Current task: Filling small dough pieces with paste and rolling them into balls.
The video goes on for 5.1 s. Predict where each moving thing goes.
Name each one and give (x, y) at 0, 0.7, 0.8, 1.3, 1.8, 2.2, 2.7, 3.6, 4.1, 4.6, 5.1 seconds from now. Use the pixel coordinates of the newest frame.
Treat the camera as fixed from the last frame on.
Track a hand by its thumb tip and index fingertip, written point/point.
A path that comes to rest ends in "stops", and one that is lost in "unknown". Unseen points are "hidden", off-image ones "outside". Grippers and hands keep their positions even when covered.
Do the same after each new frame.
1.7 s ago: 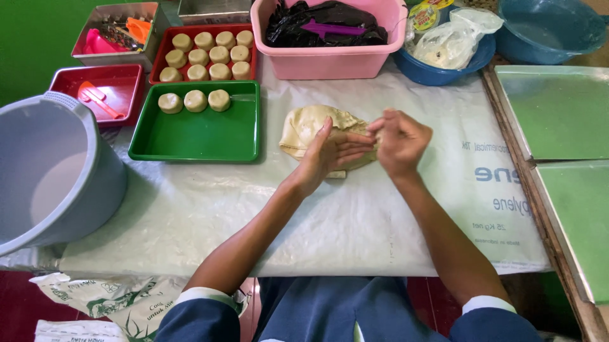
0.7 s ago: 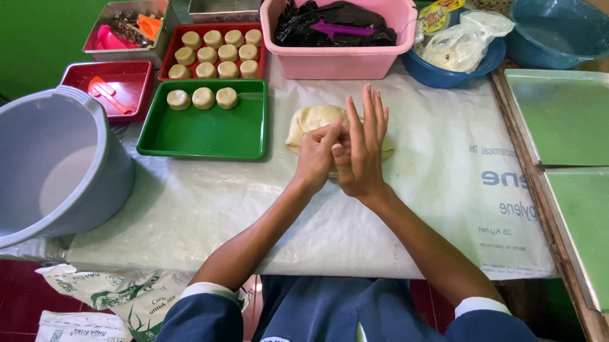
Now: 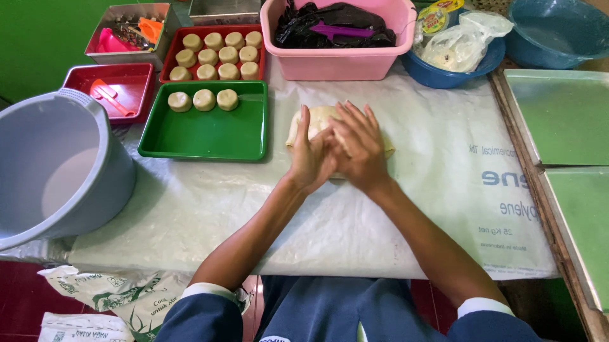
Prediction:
small pale dough ball: (342, 143) (344, 162) (346, 159) (358, 163) (318, 160) (340, 162) (368, 165) (376, 168) (338, 132) (320, 157) (356, 173)
left hand: (302, 109)/(350, 122) (326, 146)/(345, 108) (327, 153)/(341, 100) (366, 176)/(343, 108) (305, 116)/(283, 78) (383, 224)/(368, 129) (382, 196)/(365, 118) (387, 191)/(380, 136) (348, 130)/(335, 101) (292, 103)/(320, 98) (355, 204)/(355, 120)
right hand: (328, 137)/(329, 118) (344, 146)/(350, 89) (356, 133)/(353, 90) (379, 133)/(359, 90) (324, 169)/(312, 127) (369, 126)/(342, 104) (414, 119)/(381, 89) (427, 113)/(390, 90) (358, 142)/(360, 114) (313, 169)/(310, 131) (360, 147)/(360, 101)

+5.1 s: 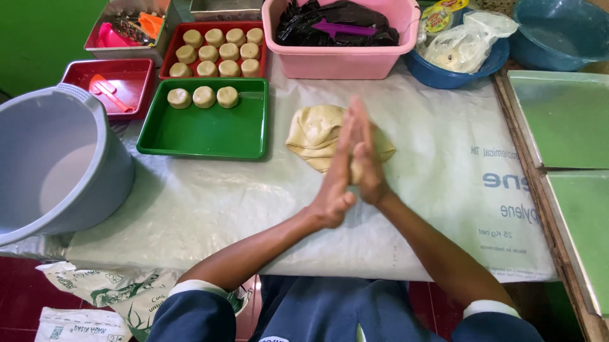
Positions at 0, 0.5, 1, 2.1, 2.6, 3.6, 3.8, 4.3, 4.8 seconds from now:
small pale dough ball: (355, 171) (356, 165) (322, 164) (373, 171) (326, 164) (336, 140) (339, 134) (351, 148) (344, 142)
left hand: (353, 201)/(354, 118) (365, 179)/(342, 108) (303, 132)/(295, 82) (385, 211)/(373, 133) (308, 131)/(302, 92) (349, 131)/(341, 110) (334, 118)/(333, 113) (353, 143)/(343, 112) (352, 147)/(338, 109)
right hand: (359, 144)/(360, 99) (380, 158)/(356, 97) (335, 169)/(314, 129) (422, 118)/(391, 81) (329, 170)/(320, 122) (330, 161)/(333, 114) (336, 148)/(342, 116) (330, 154)/(331, 133) (331, 153)/(331, 123)

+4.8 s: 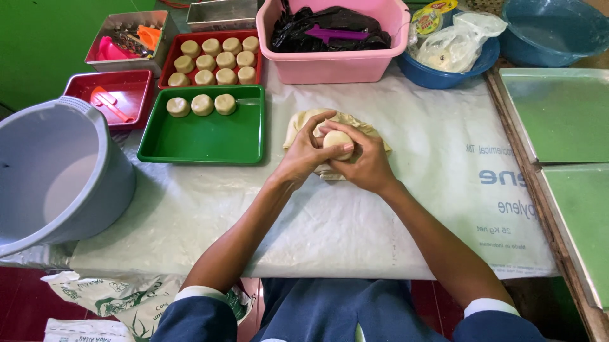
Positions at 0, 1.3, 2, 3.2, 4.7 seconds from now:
left hand: (346, 148)/(332, 112) (359, 163)/(342, 108) (344, 148)/(331, 113) (344, 142)/(334, 119) (345, 150)/(327, 108)
right hand: (325, 155)/(324, 125) (330, 157)/(334, 131) (326, 156)/(325, 127) (327, 157)/(328, 140) (330, 155)/(325, 126)

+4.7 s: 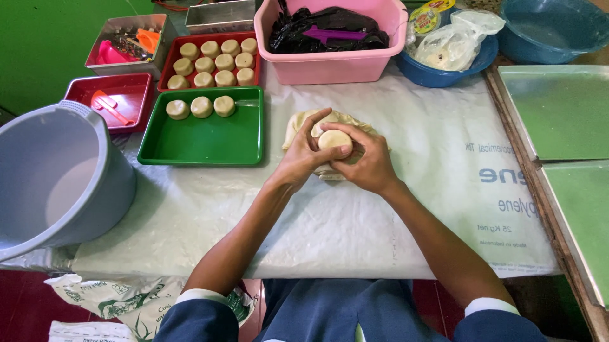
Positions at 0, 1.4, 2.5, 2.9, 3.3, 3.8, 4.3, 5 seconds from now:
small pale dough ball: (335, 143) (345, 152) (330, 148) stops
left hand: (344, 151)/(326, 109) (350, 156)/(333, 112) (349, 163)/(334, 121) (343, 156)/(332, 121) (343, 162)/(332, 125) (344, 162)/(334, 125) (341, 160)/(331, 121) (347, 160)/(330, 117)
right hand: (329, 155)/(324, 127) (326, 156)/(321, 138) (333, 152)/(320, 140) (324, 157)/(319, 141) (324, 159)/(318, 142) (319, 158)/(318, 142) stops

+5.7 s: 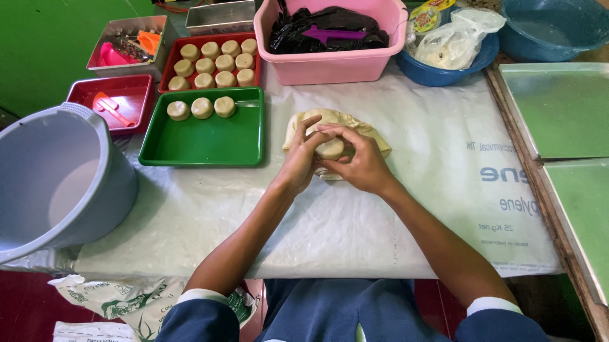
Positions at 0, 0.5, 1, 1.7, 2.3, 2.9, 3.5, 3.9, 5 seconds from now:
small pale dough ball: (329, 146) (343, 151) (344, 150) (337, 145) (343, 148) stops
left hand: (332, 133)/(319, 116) (347, 153)/(328, 112) (350, 161)/(330, 113) (337, 138)/(324, 112) (351, 162)/(335, 117) (344, 146)/(331, 116) (345, 149)/(332, 120) (352, 163)/(337, 118) (346, 153)/(333, 115)
right hand: (314, 163)/(319, 135) (329, 164)/(318, 136) (326, 160)/(322, 135) (324, 154)/(323, 131) (331, 158)/(330, 141) (324, 159)/(321, 137) (323, 164)/(320, 136) (331, 157)/(326, 137) (327, 155)/(325, 136)

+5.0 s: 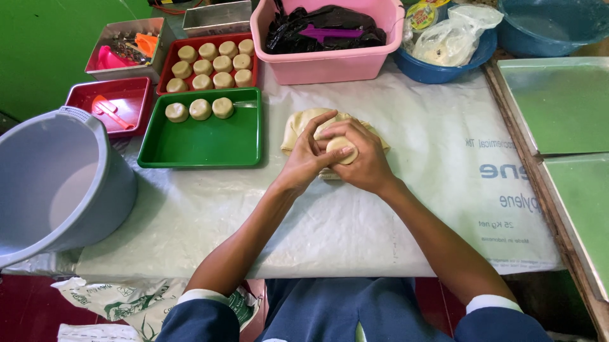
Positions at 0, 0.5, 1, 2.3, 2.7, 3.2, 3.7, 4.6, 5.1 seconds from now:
small pale dough ball: (342, 150) (331, 136) (331, 139) (338, 152) (343, 149) (341, 153) (336, 144) (324, 145) (324, 147)
left hand: (344, 152)/(331, 115) (316, 120)/(324, 112) (315, 119)/(325, 125) (341, 144)/(326, 113) (349, 161)/(336, 117) (349, 165)/(335, 114) (334, 137)/(323, 113) (349, 162)/(334, 123) (346, 164)/(334, 128)
right hand: (325, 154)/(322, 136) (324, 143)/(327, 119) (323, 145)/(320, 132) (321, 160)/(319, 140) (328, 154)/(325, 142) (324, 160)/(318, 137) (319, 156)/(324, 123) (324, 151)/(318, 141) (320, 155)/(314, 142)

